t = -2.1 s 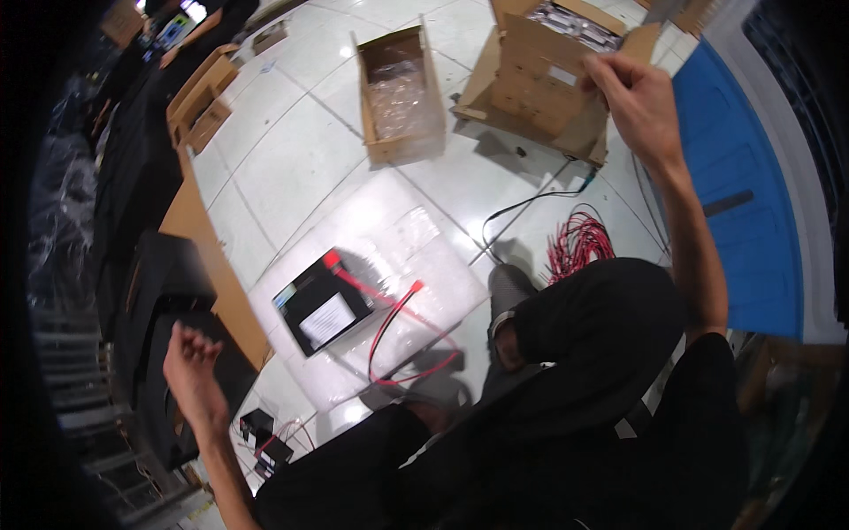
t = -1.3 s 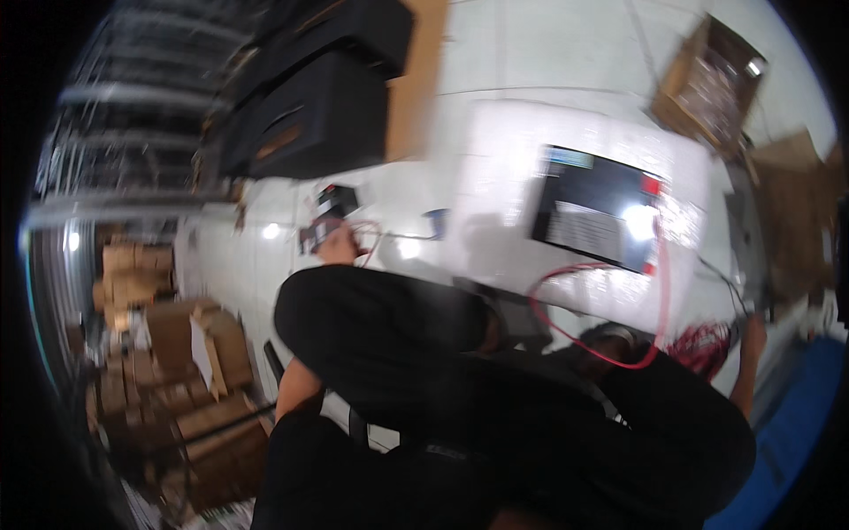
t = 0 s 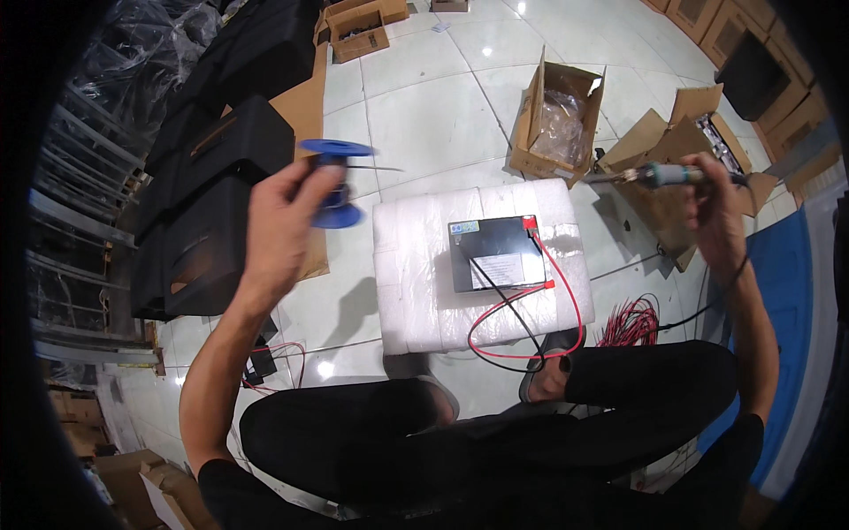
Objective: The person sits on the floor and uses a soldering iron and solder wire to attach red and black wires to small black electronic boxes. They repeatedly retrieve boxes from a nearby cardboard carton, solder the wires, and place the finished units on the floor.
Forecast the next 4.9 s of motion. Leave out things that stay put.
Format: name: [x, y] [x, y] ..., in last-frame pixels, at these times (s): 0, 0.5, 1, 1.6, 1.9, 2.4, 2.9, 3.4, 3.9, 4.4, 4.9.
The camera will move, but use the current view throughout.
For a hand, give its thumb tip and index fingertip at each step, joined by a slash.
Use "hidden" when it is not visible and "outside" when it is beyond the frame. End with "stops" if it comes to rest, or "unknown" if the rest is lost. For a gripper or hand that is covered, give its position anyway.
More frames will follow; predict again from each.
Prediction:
blue solder wire spool: [333, 183] [469, 182] [491, 198] [487, 203] [490, 207] [490, 215] [489, 218] [493, 225] [496, 224] [481, 205] [477, 203]
teal and grey soldering iron: [659, 175] [629, 211] [630, 211] [623, 215] [624, 216] [626, 222] stops
left hand: [334, 169]/[347, 175] [457, 209]/[471, 182] [481, 218]/[500, 191] [480, 227]/[497, 200] [481, 231]/[500, 203] [478, 232]/[497, 207] [475, 234]/[494, 209] [478, 241]/[499, 211] [480, 241]/[503, 211] [467, 228]/[488, 192] [464, 225]/[483, 187]
right hand: [713, 159]/[686, 165] [667, 177]/[645, 190] [669, 178]/[644, 191] [664, 181]/[639, 194] [667, 184]/[643, 196] [671, 193]/[646, 203] [670, 208]/[648, 213] [671, 212]/[649, 218] stops

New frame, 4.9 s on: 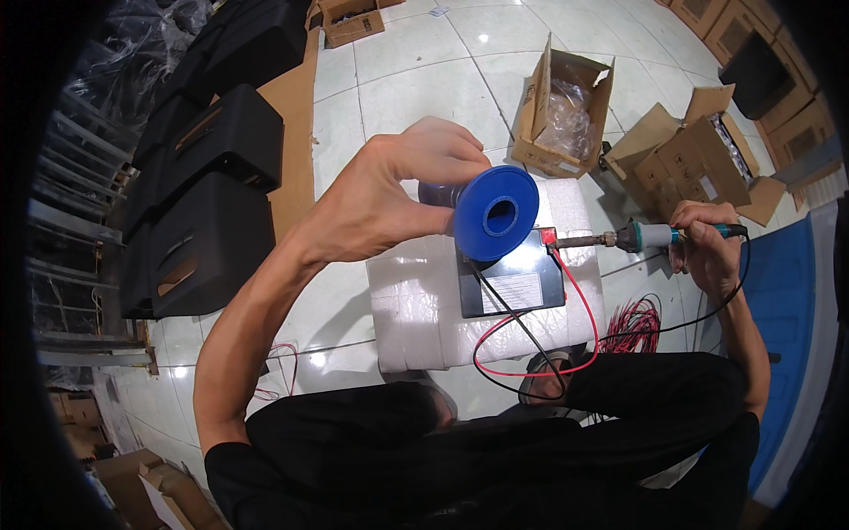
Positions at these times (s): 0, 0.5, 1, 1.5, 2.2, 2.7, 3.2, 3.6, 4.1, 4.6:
blue solder wire spool: [488, 212] [487, 212] [486, 212] [454, 201] [411, 238] [419, 242] stops
teal and grey soldering iron: [647, 236] [647, 236] [645, 236] [651, 221] [601, 230] [589, 233] [588, 236] stops
left hand: [473, 237]/[496, 193] [471, 236]/[492, 193] [469, 240]/[491, 194] [440, 237]/[458, 186] [404, 264]/[419, 222] [410, 266]/[424, 228] stops
right hand: [696, 228]/[674, 229] [695, 231]/[673, 230] [695, 232]/[673, 229] [707, 213]/[680, 208] [669, 219]/[638, 215] [654, 219]/[623, 218] [653, 226]/[623, 226] [650, 235]/[624, 235] [646, 240]/[625, 237] [645, 244]/[625, 238]

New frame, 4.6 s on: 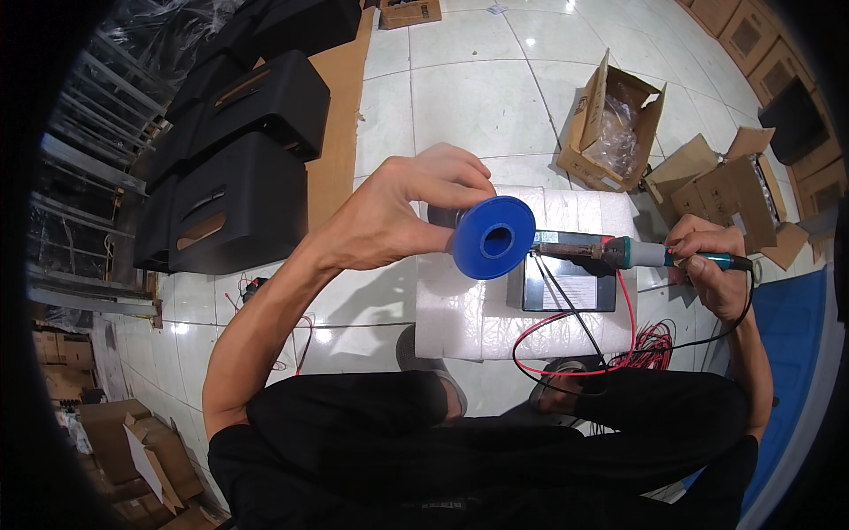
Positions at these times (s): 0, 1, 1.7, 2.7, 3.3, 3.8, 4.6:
blue solder wire spool: [486, 236] [489, 241] [490, 237] [479, 216] [481, 215] [482, 215] [416, 135]
teal and grey soldering iron: [638, 253] [637, 253] [639, 253] [642, 254] [641, 253] [640, 251] [678, 196]
left hand: [474, 256]/[495, 219] [473, 263]/[494, 226] [474, 258]/[496, 219] [468, 244]/[484, 200] [470, 243]/[486, 200] [471, 244]/[486, 200] [414, 150]/[421, 125]
right hand: [690, 265]/[671, 257] [689, 266]/[672, 260] [691, 267]/[674, 261] [690, 267]/[674, 263] [690, 266]/[674, 262] [691, 264]/[674, 258] [729, 215]/[703, 198]

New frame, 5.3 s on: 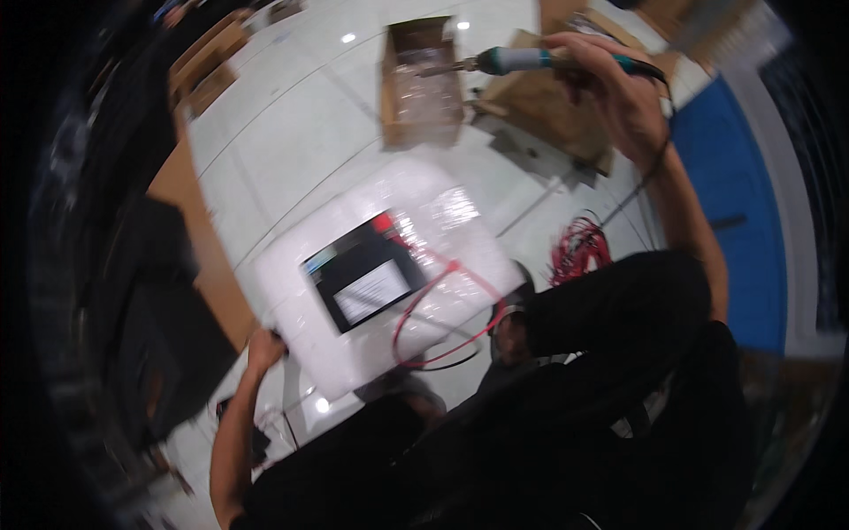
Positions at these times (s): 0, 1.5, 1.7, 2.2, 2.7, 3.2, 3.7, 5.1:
black battery with red and black wires: [362, 272] [362, 272] [362, 272] [362, 272] [362, 272] [362, 272] [381, 264] [383, 260]
blue solder wire spool: [277, 341] [311, 370] [309, 366] [316, 381] [316, 387] [275, 400] hidden hidden
teal and grey soldering iron: [521, 60] [601, 191] stops
left hand: [286, 337]/[282, 333] [317, 375]/[300, 369] [315, 374]/[298, 368] [316, 378]/[306, 374] [310, 376]/[302, 374] [234, 254]/[237, 246] [398, 319]/[344, 236] [403, 313]/[348, 238]
right hand: [591, 57]/[556, 51] [599, 194]/[602, 192] [598, 195]/[598, 190] [598, 197]/[596, 191] [601, 151]/[601, 155] [441, 251]/[465, 238] [448, 219]/[477, 237] [446, 218]/[492, 240]

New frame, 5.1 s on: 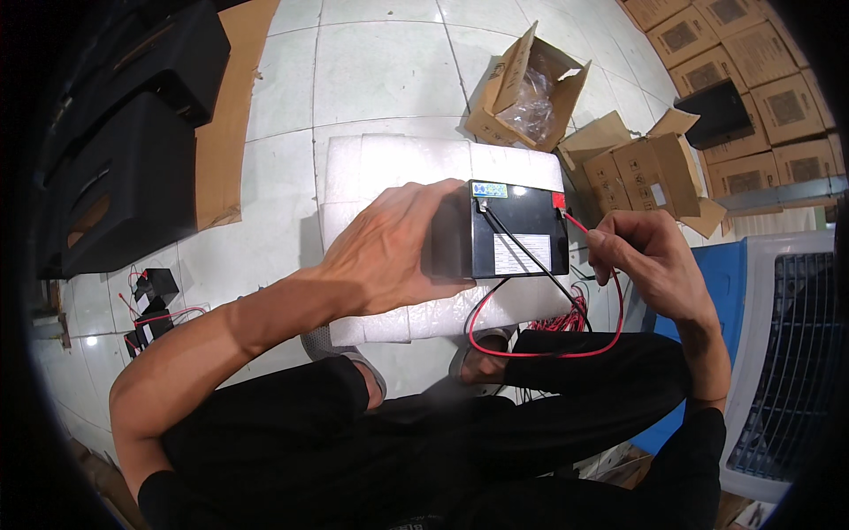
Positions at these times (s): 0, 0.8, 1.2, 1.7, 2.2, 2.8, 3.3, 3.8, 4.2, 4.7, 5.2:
black battery with red and black wires: [511, 232] [487, 220] [485, 215] [478, 213] [480, 208] [479, 207] [477, 245] [487, 252] [482, 251] [479, 248] [466, 243]
left hand: [460, 290]/[453, 188] [454, 279]/[440, 200] [457, 274]/[436, 201] [458, 256]/[426, 197] [458, 243]/[424, 189] [457, 244]/[423, 191] [447, 305]/[447, 203] [433, 305]/[441, 204] [439, 303]/[432, 200] [440, 301]/[427, 203] [436, 302]/[430, 190]
right hand: [591, 234]/[601, 270] [590, 196]/[598, 232] [585, 179]/[589, 216] [542, 214]/[562, 196] [556, 177]/[560, 185] [565, 170]/[560, 188] [534, 275]/[547, 242] [511, 301]/[534, 298] [502, 298]/[523, 290] [502, 305]/[525, 298] [572, 325]/[552, 282]

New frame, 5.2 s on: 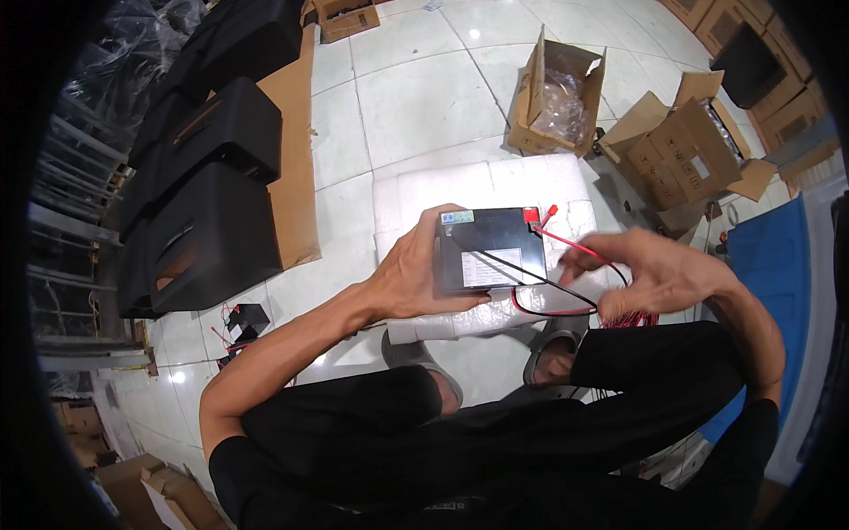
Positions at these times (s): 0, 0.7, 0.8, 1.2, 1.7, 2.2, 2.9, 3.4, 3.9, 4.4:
black battery with red and black wires: [491, 249] [498, 197] [448, 154] [138, 189] [241, 401] [279, 392] [290, 334] [271, 306] [266, 312] [266, 312]
left hand: [479, 304]/[459, 210] [482, 221]/[417, 149] [456, 183]/[377, 119] [301, 141]/[211, 131] [307, 330]/[252, 329] [309, 382]/[278, 389] [318, 332]/[284, 330] [294, 306]/[270, 315] [298, 307]/[307, 308] [294, 334]/[302, 330]
right hand: [578, 307]/[572, 272] [663, 247]/[655, 285] [676, 244]/[662, 284] [646, 299]/[646, 345] [590, 295]/[607, 287] [518, 287]/[501, 239] [533, 289]/[519, 250] [545, 282]/[536, 250] [544, 307]/[536, 273] [571, 325]/[553, 287]

